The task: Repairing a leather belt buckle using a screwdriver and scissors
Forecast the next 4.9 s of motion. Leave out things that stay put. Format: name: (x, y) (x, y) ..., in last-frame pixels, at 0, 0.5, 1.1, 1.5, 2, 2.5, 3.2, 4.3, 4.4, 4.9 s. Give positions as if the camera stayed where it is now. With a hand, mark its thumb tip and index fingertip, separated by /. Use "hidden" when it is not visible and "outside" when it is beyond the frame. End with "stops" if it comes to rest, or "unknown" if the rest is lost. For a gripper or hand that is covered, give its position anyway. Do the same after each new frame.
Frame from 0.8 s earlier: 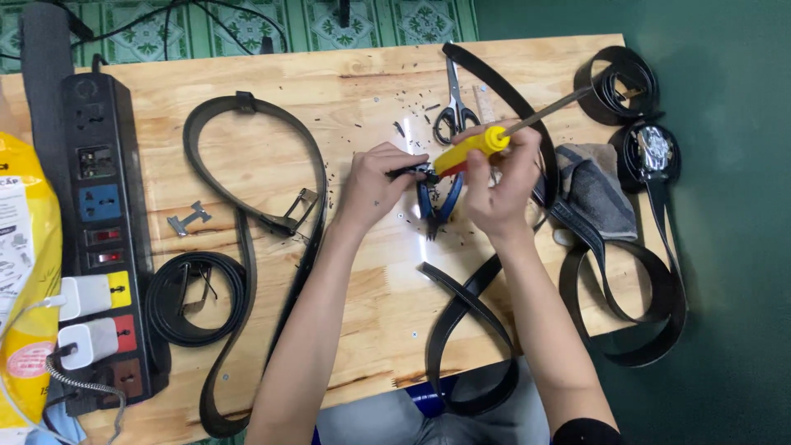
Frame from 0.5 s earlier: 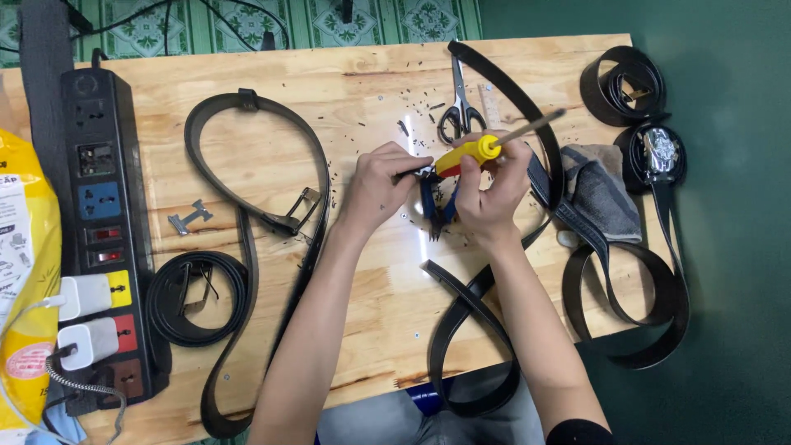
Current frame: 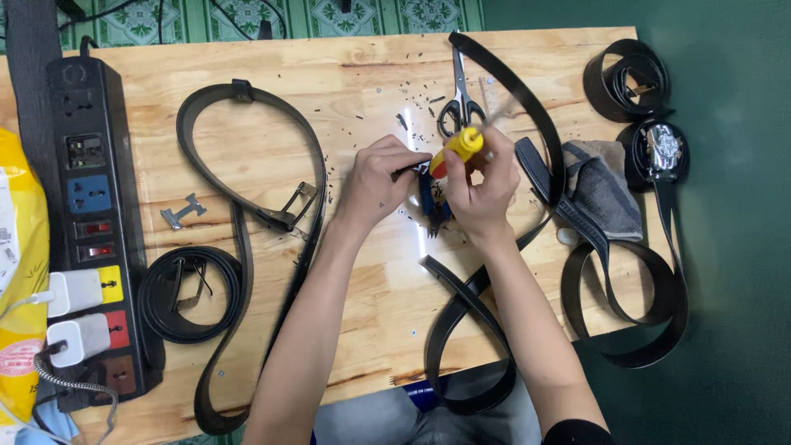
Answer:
yellow and red screwdriver: (467, 142) (487, 149) (475, 145) (477, 149) (495, 137) (495, 130) (514, 127) (464, 155) (464, 154) (470, 156)
right hand: (456, 149)/(478, 126) (458, 152)/(484, 124) (459, 151)/(477, 125) (462, 148)/(477, 124) (476, 134)/(500, 109) (484, 123)/(509, 101) (502, 121)/(523, 104) (450, 150)/(468, 124) (448, 151)/(466, 126) (456, 150)/(472, 132)

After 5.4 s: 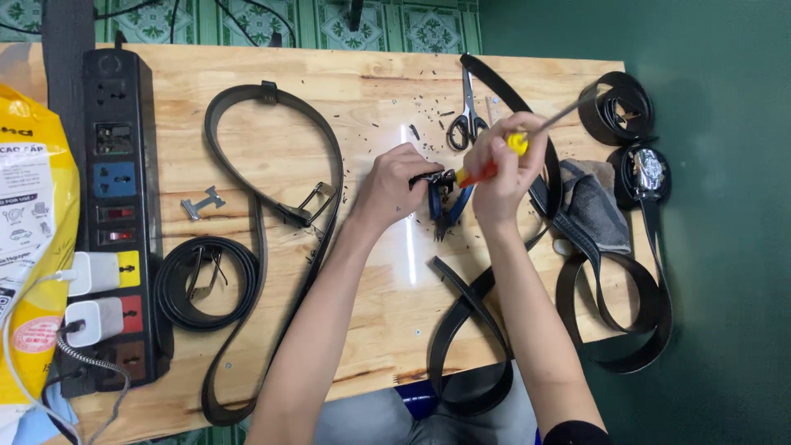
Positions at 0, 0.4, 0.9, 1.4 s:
black and silver belt buckle: (435, 179) (433, 181) (437, 179) (431, 161)
left hand: (426, 177)/(441, 166) (424, 178)/(444, 165) (426, 179)/(443, 167) (429, 162)/(439, 143)
right hand: (500, 135)/(505, 130) (494, 115)/(473, 160) (502, 113)/(481, 160) (508, 156)/(521, 131)

